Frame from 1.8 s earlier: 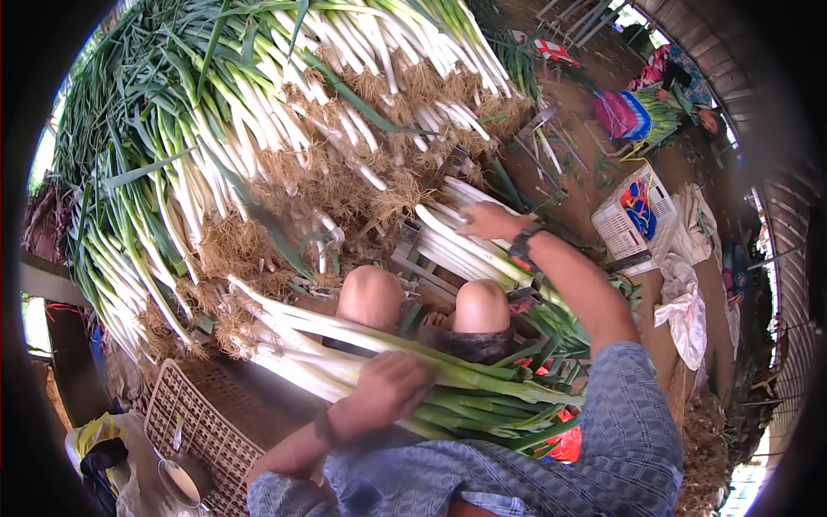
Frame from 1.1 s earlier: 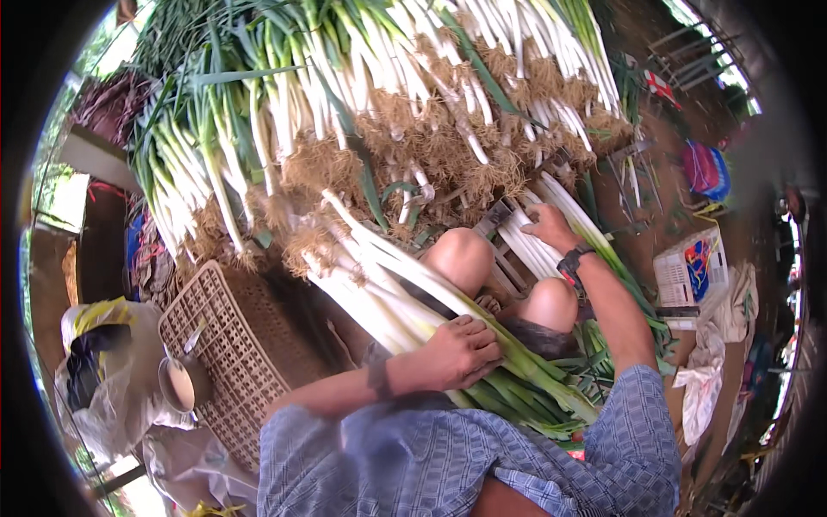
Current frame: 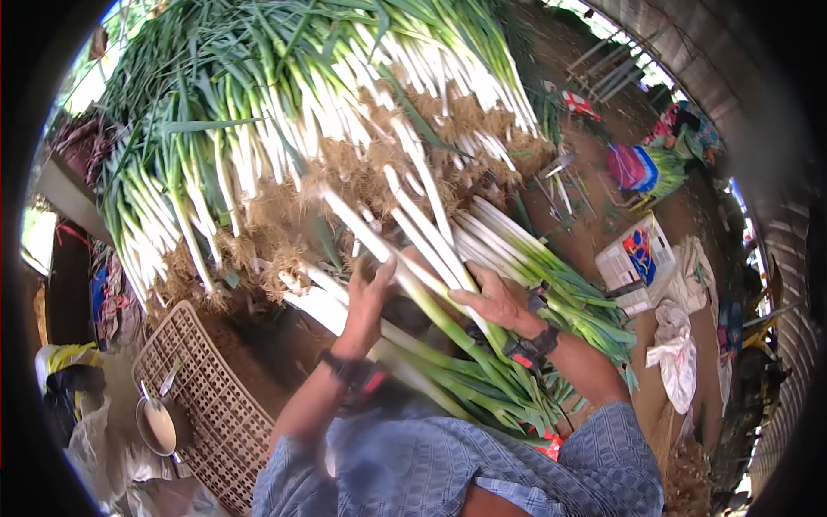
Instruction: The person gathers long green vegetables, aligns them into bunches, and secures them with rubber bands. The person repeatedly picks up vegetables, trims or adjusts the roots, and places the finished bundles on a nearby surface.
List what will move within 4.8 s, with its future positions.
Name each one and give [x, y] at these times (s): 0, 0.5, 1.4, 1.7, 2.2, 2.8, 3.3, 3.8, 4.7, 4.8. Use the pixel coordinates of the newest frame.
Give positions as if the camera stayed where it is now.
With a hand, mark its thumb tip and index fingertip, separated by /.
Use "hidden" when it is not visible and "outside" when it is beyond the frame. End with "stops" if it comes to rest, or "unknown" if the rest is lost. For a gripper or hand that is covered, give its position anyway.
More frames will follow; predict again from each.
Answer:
bunch of leeks: [439, 310] [443, 296] [452, 303] [443, 293] [455, 317] [442, 326] [495, 305] [466, 310] [430, 341] [432, 342]
left hand: [391, 260]/[384, 252] [411, 253]/[410, 246] [429, 259]/[430, 253] [444, 266]/[446, 267] [355, 331]/[350, 339] [402, 298]/[397, 298] [330, 318]/[328, 317] [333, 263]/[359, 249] [376, 269]/[380, 259] [378, 267]/[381, 258]
right hand: [450, 294]/[448, 272] [437, 287]/[449, 263] [461, 301]/[457, 276] [442, 315]/[440, 261] [454, 339]/[443, 305] [440, 348]/[429, 313] [479, 320]/[483, 307] [459, 327]/[459, 302] [412, 362]/[423, 307] [414, 362]/[423, 309]

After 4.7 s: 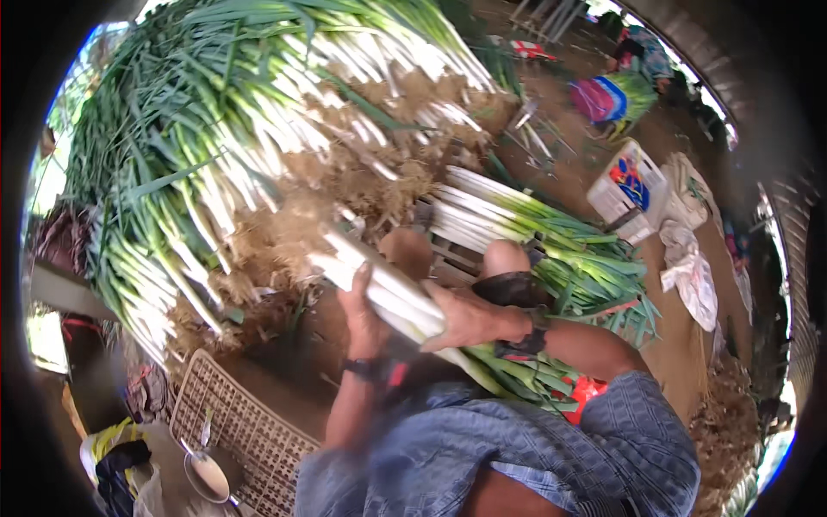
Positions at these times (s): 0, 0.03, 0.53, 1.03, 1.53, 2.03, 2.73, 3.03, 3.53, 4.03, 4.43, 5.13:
bunch of leeks: [433, 323] [435, 324] [436, 321] [439, 351] [434, 349] [429, 352] [527, 283] [611, 214] [567, 204] [538, 209] [519, 208] [529, 209]
left hand: [359, 269]/[363, 258] [361, 267]/[364, 256] [370, 253]/[369, 249] [241, 247]/[271, 233] [321, 259]/[334, 260] [336, 255]/[345, 260] [368, 212]/[372, 207] [470, 220]/[469, 215] [488, 227]/[482, 210] [490, 232]/[482, 215] [490, 234]/[481, 216] [483, 206]/[479, 198]
right hand: [421, 348]/[417, 292] [422, 348]/[418, 294] [432, 345]/[445, 292] [442, 370]/[444, 324] [435, 376]/[430, 315] [420, 372]/[422, 332] [522, 314]/[513, 260] [607, 243]/[603, 216] [559, 215]/[555, 203] [537, 223]/[533, 212] [503, 215]/[500, 208] [509, 214]/[527, 219]

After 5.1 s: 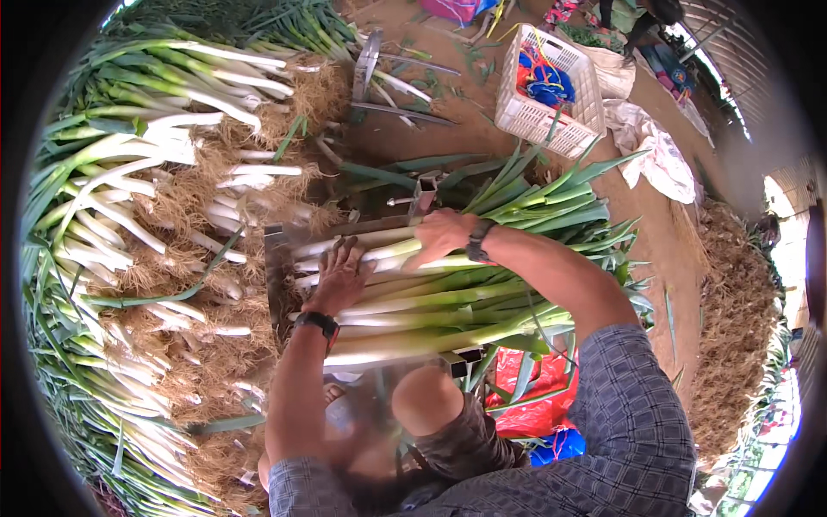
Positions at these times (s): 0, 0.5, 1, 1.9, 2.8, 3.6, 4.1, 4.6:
bunch of leeks: [433, 242] [453, 245] [451, 247] [445, 249] [432, 251] [410, 279] stops
left hand: [371, 266]/[361, 248] [371, 269]/[359, 251] [372, 266]/[362, 249] [369, 267]/[355, 251] [377, 258]/[363, 243] [412, 279]/[401, 261] outside unknown
right hand: [409, 272]/[437, 248] [506, 209]/[537, 211] [516, 227]/[538, 217] [558, 177]/[562, 170] [489, 229]/[513, 241] [467, 241]/[474, 207] [412, 409]/[389, 386] [380, 397]/[370, 381]

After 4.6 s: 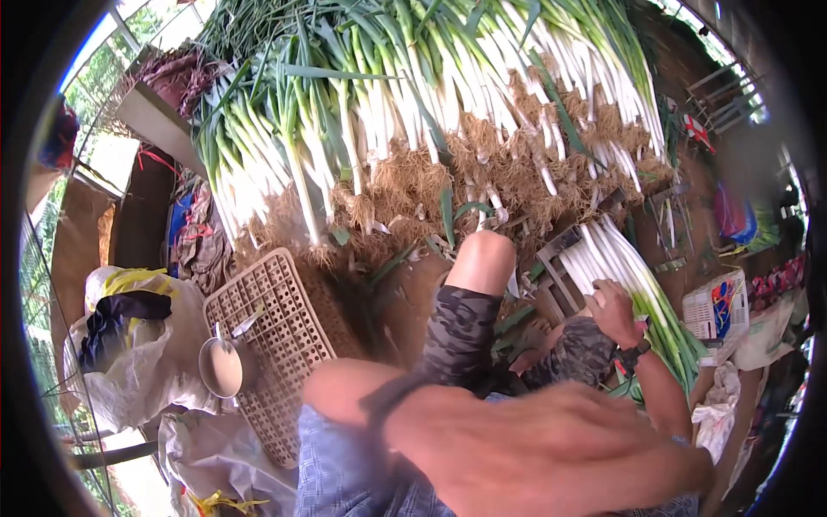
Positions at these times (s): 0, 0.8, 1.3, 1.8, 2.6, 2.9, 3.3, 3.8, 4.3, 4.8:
curved leek: [292, 162] [316, 124] [335, 126] [341, 110] [347, 114] [353, 106] [364, 164] [366, 170] [359, 180] [362, 188]
long leek: hidden hidden hidden hidden [259, 139] [310, 122] [354, 187] [359, 185] [353, 196] [355, 201]
long leek: hidden hidden hidden hidden [249, 143] [304, 132] [348, 196] [354, 204] [349, 209] [351, 212]
left hand: [637, 479]/[654, 452] [384, 176]/[383, 173] [424, 215]/[424, 222] [376, 238]/[378, 233] [283, 163]/[289, 165] [368, 156]/[375, 159] [463, 234]/[466, 235] [420, 230]/[426, 230] [387, 217]/[408, 219] [400, 231]/[415, 231]
right hand: [593, 299]/[599, 288] [450, 192]/[450, 188] [404, 196]/[399, 198] [431, 155]/[425, 160] [418, 180]/[420, 190] [418, 170]/[422, 177] [457, 224]/[456, 227] [453, 244]/[452, 234] [443, 267]/[443, 266] [448, 275]/[444, 270]

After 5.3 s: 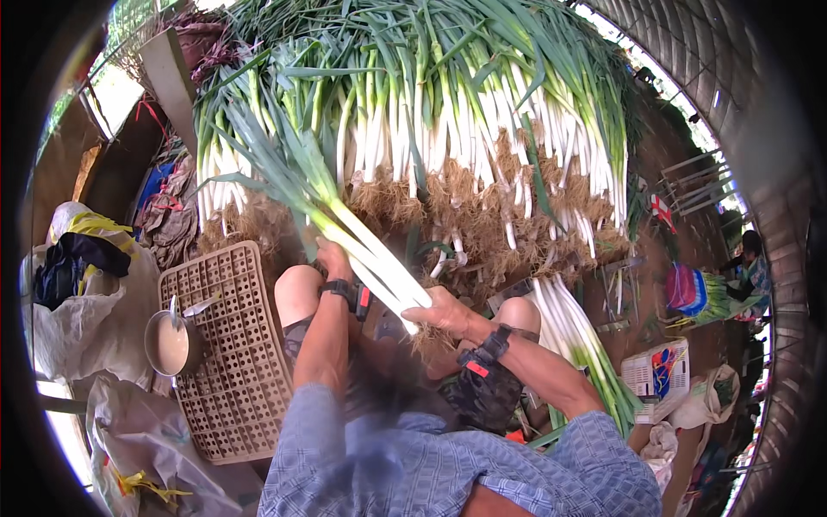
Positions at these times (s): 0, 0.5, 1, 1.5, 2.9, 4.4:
curved leek: [340, 211] [348, 209] [455, 221] [652, 341] [488, 393] [478, 407]
long leek: [329, 225] [337, 224] [440, 231] [640, 345] [494, 389] [490, 403]
long leek: [323, 234] [330, 235] [446, 245] [651, 359] [523, 383] [659, 369]
left hand: [319, 234]/[337, 238] [379, 267]/[401, 262] [447, 204]/[458, 205] [624, 348]/[652, 339] [477, 410]/[516, 396] [469, 318]/[493, 292]
right hand: [402, 314]/[396, 306] [420, 313]/[412, 302] [497, 393]/[494, 367] [493, 406]/[495, 392] [588, 452]/[608, 437] [648, 388]/[659, 373]

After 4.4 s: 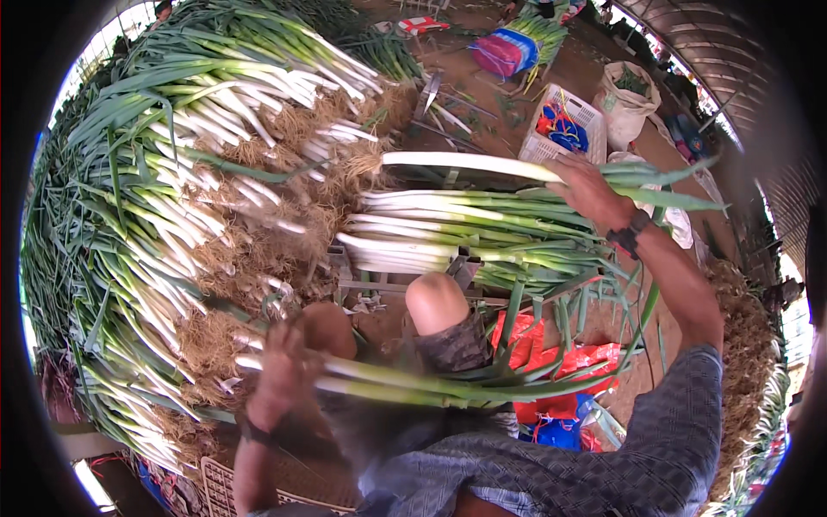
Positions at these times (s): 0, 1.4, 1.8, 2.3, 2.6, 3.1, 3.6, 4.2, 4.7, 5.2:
curved leek: [407, 398] [378, 379] [398, 395] [387, 390] [388, 399] [372, 397] [374, 394] [406, 342] [505, 200] [472, 179]
long leek: [413, 383] [380, 363] [399, 377] [532, 223] [519, 176] [466, 189] stops
long leek: [536, 172] [470, 185] [491, 183] [491, 183] [491, 183] hidden hidden hidden hidden hidden
left hand: [318, 351]/[305, 314] [345, 357]/[330, 330] [390, 381]/[372, 357] [268, 325]/[256, 311] [356, 373]/[343, 350] [345, 374]/[335, 351] [355, 376]/[344, 349] [361, 346]/[360, 329] [298, 328]/[288, 312] [342, 335]/[335, 310]
right hand: [551, 191]/[545, 167] [477, 192]/[476, 181] [432, 389]/[419, 370] [561, 244]/[553, 224] [530, 185]/[525, 170] [473, 193]/[469, 182] [474, 193]/[476, 175] [452, 353]/[437, 333] [523, 220]/[525, 200] [484, 184]/[481, 172]

